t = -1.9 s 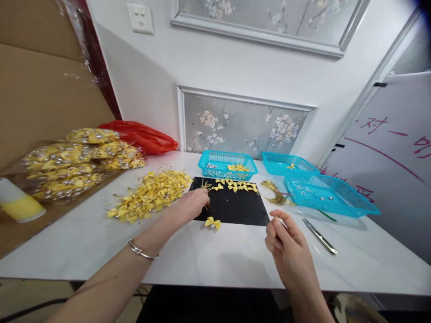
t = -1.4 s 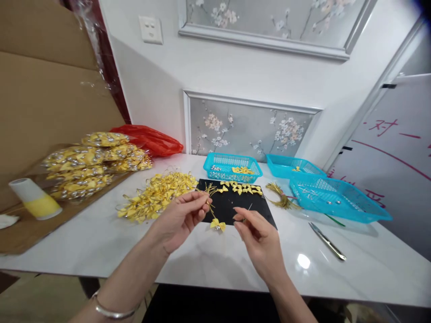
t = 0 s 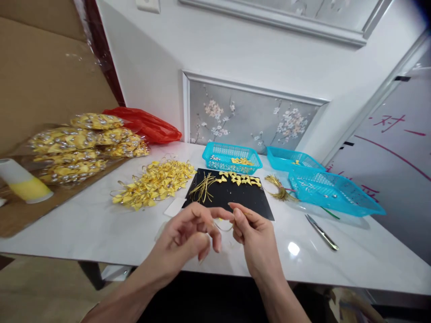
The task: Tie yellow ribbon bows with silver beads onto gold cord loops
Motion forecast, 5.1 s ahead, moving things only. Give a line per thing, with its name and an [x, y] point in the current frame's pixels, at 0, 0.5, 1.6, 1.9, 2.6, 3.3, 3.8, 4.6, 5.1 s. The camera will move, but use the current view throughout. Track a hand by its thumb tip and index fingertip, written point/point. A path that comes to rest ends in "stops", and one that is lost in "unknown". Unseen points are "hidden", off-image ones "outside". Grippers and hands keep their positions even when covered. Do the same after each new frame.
gold cord: [224, 229] [229, 256] [223, 239] [223, 239] [224, 238] [223, 242] [221, 246] [224, 244] [223, 243]
left hand: [210, 224]/[210, 228] [226, 243]/[244, 247] [221, 238]/[226, 259] [222, 240]/[227, 259] [222, 237]/[224, 261] [223, 241]/[224, 263] [219, 234]/[221, 253] stops
right hand: [235, 208]/[228, 206] [222, 215]/[217, 214] [237, 238]/[221, 215] [237, 237]/[221, 215] [234, 240]/[221, 217] [229, 242]/[222, 233] [236, 238]/[219, 241] [233, 237]/[222, 240] [235, 237]/[222, 242]

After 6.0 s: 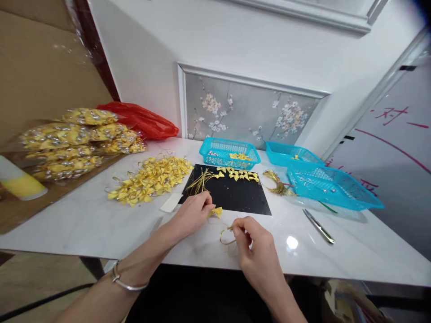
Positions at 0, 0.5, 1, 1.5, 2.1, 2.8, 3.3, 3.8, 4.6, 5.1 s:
gold cord: [226, 236] [221, 237] [222, 240] [221, 238] [216, 240] [209, 233] [209, 236] [208, 249] stops
yellow ribbon bow with silver bead: [215, 212] [221, 225] [220, 224] [221, 222] [221, 219] [212, 220] [214, 222] [215, 226] [212, 227] [211, 227]
left hand: [213, 204]/[212, 209] [214, 219]/[222, 230] [214, 226]/[225, 228] [217, 224]/[221, 227] [216, 222]/[220, 226] [208, 222]/[212, 226] [208, 221]/[213, 227] [209, 227]/[216, 233] [205, 230]/[213, 237] [206, 230]/[213, 237]
right hand: [238, 225]/[233, 235] [237, 223]/[228, 231] [237, 226]/[226, 235] [234, 225]/[226, 236] [232, 225]/[222, 232] [298, 125]/[289, 129] outside [227, 241]/[217, 233] [226, 231]/[216, 238] [224, 232]/[214, 241]

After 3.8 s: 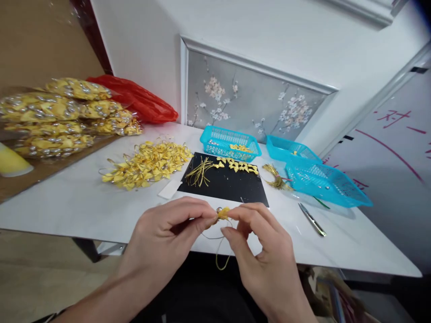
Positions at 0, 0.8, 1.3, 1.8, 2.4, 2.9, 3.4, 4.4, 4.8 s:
gold cord: [213, 235] [214, 231] [211, 232] [212, 231] [211, 232] [207, 229] [209, 218] [209, 222] [208, 222]
yellow ribbon bow with silver bead: [222, 213] [219, 214] [218, 214] [219, 213] [216, 212] [212, 211] [214, 206] [214, 208] [214, 210]
sewing needle with yellow thread: [242, 200] [238, 201] [237, 200] [241, 199] [245, 197] [223, 221] [222, 219] [218, 215] [218, 216]
left hand: [214, 214]/[221, 220] [209, 217]/[218, 224] [210, 217]/[217, 223] [210, 218]/[218, 222] [212, 216]/[214, 218] [205, 215]/[210, 219] [212, 208]/[209, 205] [212, 210]/[208, 210] [212, 212]/[209, 211]
right hand: [231, 228]/[223, 220] [231, 219]/[220, 225] [229, 219]/[219, 228] [230, 219]/[219, 229] [240, 210]/[230, 212] [223, 216]/[225, 229] [207, 260]/[195, 249] [229, 223]/[219, 215] [230, 223]/[218, 215]

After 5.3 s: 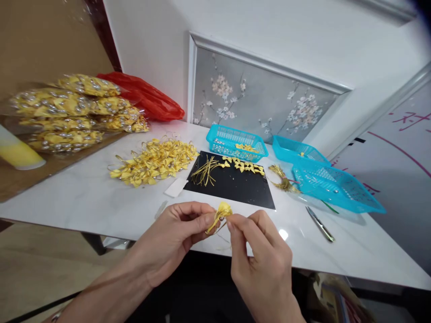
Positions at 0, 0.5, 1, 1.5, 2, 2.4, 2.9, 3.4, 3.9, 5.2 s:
gold cord: [217, 224] [214, 229] [213, 229] [212, 229] [213, 235] [212, 237] [211, 237] [212, 236] [213, 239] [207, 227]
yellow ribbon bow with silver bead: [222, 212] [220, 216] [219, 215] [219, 215] [218, 221] [219, 222] [218, 221] [219, 222] [220, 223] [212, 215]
sewing needle with yellow thread: [226, 218] [226, 219] [225, 219] [224, 219] hidden hidden hidden hidden hidden [233, 223]
left hand: [221, 216]/[215, 217] [219, 220]/[215, 218] [219, 221]/[213, 219] [218, 222]/[212, 218] [221, 225]/[216, 227] [222, 226]/[215, 230] [220, 227]/[215, 229] [220, 226]/[215, 227] [221, 227]/[217, 229] [213, 214]/[207, 213]
right hand: [236, 224]/[225, 222] [242, 222]/[226, 217] [242, 220]/[225, 218] [242, 220]/[223, 216] [236, 223]/[221, 220] [235, 223]/[217, 227] [241, 225]/[220, 222] [238, 227]/[222, 221] [233, 224]/[218, 231] [236, 228]/[230, 229]

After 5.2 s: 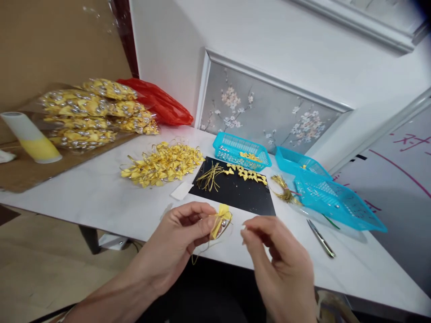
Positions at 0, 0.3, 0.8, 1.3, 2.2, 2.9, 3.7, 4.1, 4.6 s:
gold cord: [217, 230] [218, 233] [220, 234] [218, 235] [216, 239] [216, 238] [216, 244] stops
yellow ribbon bow with silver bead: [222, 218] [223, 218] [224, 220] [223, 221] [222, 225] [223, 225] [223, 230] stops
sewing needle with yellow thread: [241, 228] [227, 223] [229, 223] [229, 225] [226, 228] [226, 229] [231, 228] hidden hidden
left hand: [223, 217]/[217, 216] [224, 220]/[217, 217] [225, 222]/[219, 218] [222, 224]/[215, 218] [221, 228]/[213, 220] [221, 228]/[214, 222] [224, 233]/[219, 231] stops
right hand: [243, 233]/[238, 233] [234, 222]/[226, 227] [241, 226]/[226, 226] [239, 226]/[227, 227] [235, 229]/[226, 233] [236, 231]/[226, 236] [230, 230]/[232, 230] [235, 230]/[227, 238] [235, 229]/[224, 235]

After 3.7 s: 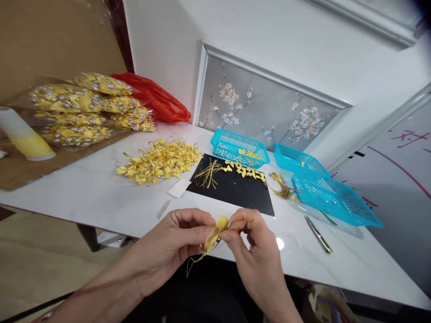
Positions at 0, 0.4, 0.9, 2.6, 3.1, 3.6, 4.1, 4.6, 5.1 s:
gold cord: [212, 241] [213, 243] [212, 243] [195, 201] [198, 219] [223, 231] [225, 235] [225, 233] [226, 231]
yellow ribbon bow with silver bead: [220, 227] [219, 231] [219, 229] [191, 193] [205, 205] [233, 216] [234, 222] [233, 220] [232, 216]
left hand: [220, 230]/[215, 228] [223, 233]/[216, 234] [223, 232]/[216, 232] [190, 199]/[188, 200] [201, 209]/[199, 208] [224, 216]/[231, 224] [225, 221]/[233, 228] [224, 218]/[232, 223] [224, 216]/[229, 228]
right hand: [227, 227]/[229, 228] [232, 228]/[223, 235] [231, 226]/[220, 232] unknown

